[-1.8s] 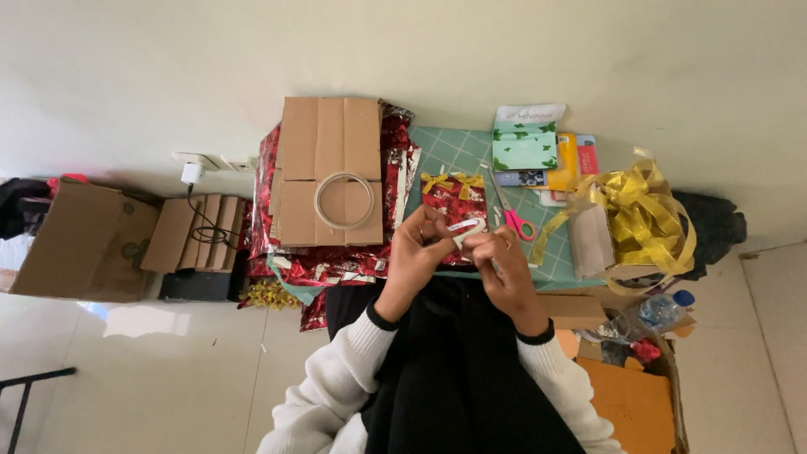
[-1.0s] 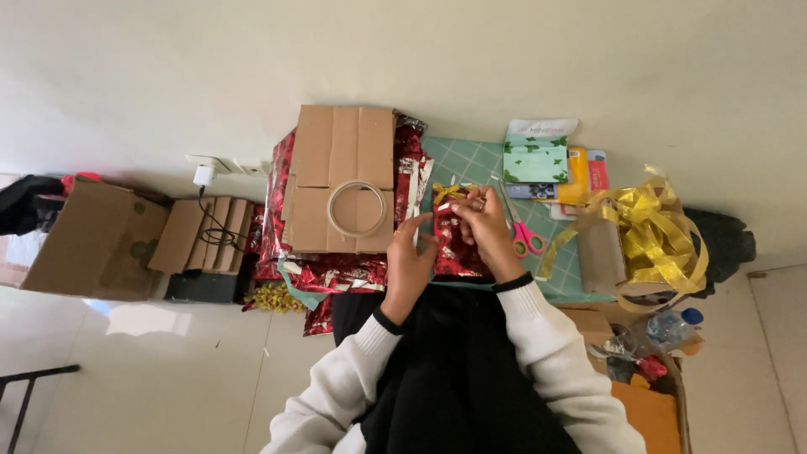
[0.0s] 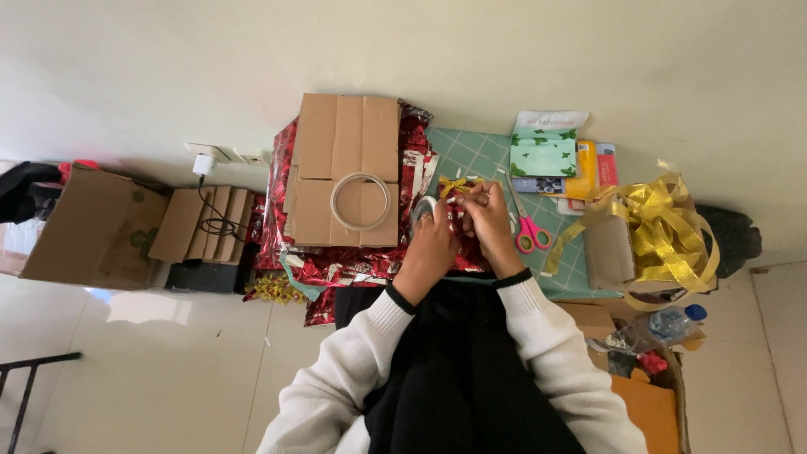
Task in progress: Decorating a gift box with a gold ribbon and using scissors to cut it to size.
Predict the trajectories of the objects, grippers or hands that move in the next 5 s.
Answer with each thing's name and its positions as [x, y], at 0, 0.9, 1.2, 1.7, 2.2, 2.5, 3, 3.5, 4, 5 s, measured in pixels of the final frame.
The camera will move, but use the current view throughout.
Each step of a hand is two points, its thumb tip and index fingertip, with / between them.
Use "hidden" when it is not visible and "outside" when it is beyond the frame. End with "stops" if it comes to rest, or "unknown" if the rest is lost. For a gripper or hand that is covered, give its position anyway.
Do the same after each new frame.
white tape roll: [425, 214] [422, 225] [422, 225] [437, 217] [446, 213] [445, 215] [460, 206] [371, 174] [353, 143] [348, 142]
red gift box with gold bows: [465, 230] [465, 230] [465, 230] [465, 230] [465, 230] [465, 230] [465, 230] [465, 230] [465, 230] [486, 226]
left hand: [453, 240]/[442, 205] [461, 244]/[441, 204] [460, 244]/[439, 205] [435, 243]/[423, 188] [447, 235]/[444, 186] [451, 226]/[451, 193] [450, 227]/[443, 201] [338, 162]/[336, 152] [347, 145]/[333, 118] [472, 236]/[430, 193]
right hand: [462, 199]/[476, 192] [452, 203]/[467, 185] [452, 201]/[472, 183] [451, 219]/[448, 201] [458, 220]/[460, 208] [461, 222]/[469, 214] [470, 223]/[485, 242] [405, 220]/[444, 148] [433, 161]/[453, 137] [468, 218]/[476, 194]

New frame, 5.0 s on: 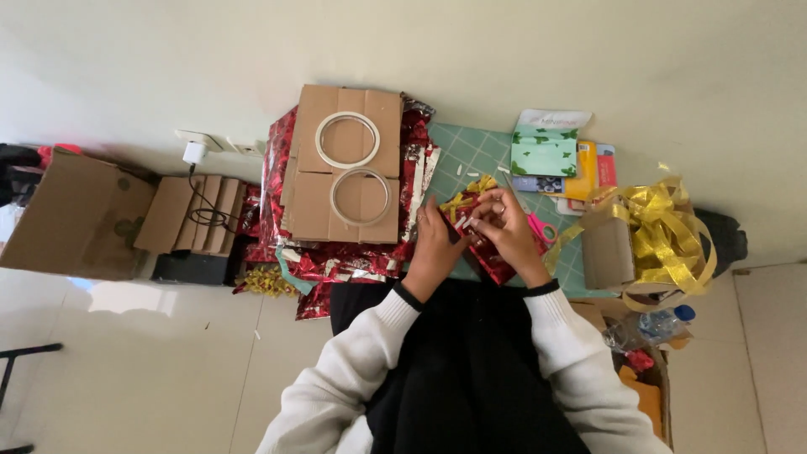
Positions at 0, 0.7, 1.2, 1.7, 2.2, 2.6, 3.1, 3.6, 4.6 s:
left hand: [475, 241]/[434, 196] [473, 243]/[445, 205] stops
right hand: [472, 222]/[480, 198] [473, 227]/[485, 210] [474, 226]/[488, 209] [472, 227]/[486, 210] [473, 228]/[486, 213] [472, 227]/[485, 213] [472, 227]/[487, 215] [472, 230]/[487, 215] [472, 227]/[493, 210]

